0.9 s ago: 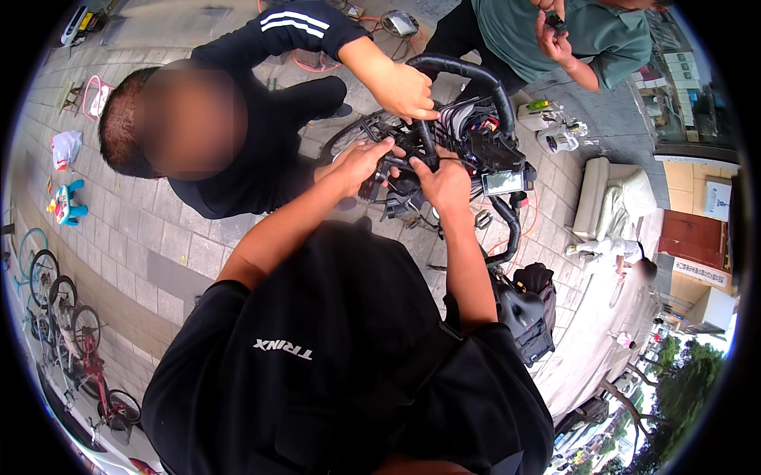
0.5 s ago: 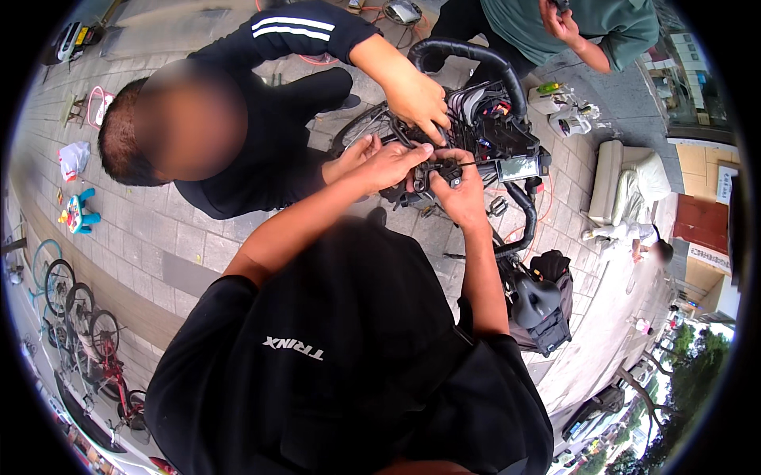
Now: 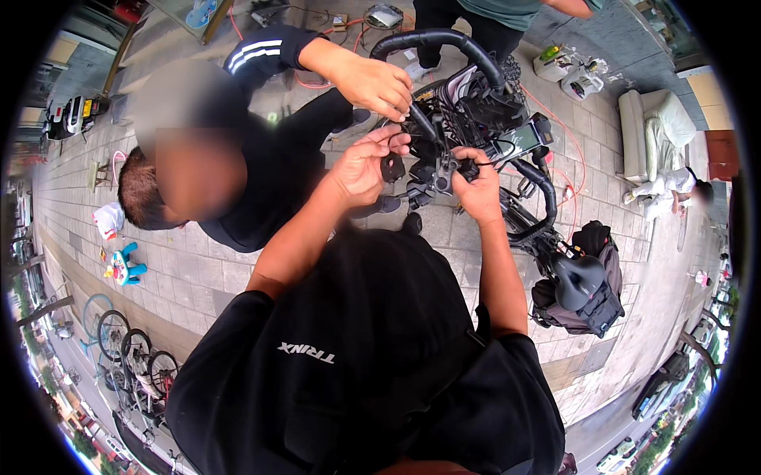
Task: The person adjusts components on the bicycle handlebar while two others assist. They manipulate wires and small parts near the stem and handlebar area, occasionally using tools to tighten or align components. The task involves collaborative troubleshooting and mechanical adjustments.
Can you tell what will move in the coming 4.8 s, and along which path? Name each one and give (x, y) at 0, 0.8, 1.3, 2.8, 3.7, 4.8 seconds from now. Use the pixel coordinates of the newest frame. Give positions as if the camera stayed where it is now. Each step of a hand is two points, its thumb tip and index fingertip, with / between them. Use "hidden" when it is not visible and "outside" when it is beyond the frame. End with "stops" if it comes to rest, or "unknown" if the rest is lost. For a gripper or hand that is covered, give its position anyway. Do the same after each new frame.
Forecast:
black wired handlebar control with metal bracket: (454, 172) (466, 167) (469, 165) (468, 159) (464, 161) (429, 162)
left hand: (389, 149)/(403, 133) (423, 132)/(427, 122) (427, 127)/(429, 117) (441, 144)/(435, 139) (437, 137)/(434, 127) (422, 117)/(418, 103)
right hand: (451, 171)/(455, 154) (456, 169)/(463, 150) (459, 173)/(463, 151) (456, 166)/(464, 145) (456, 161)/(462, 147) (436, 166)/(438, 150)

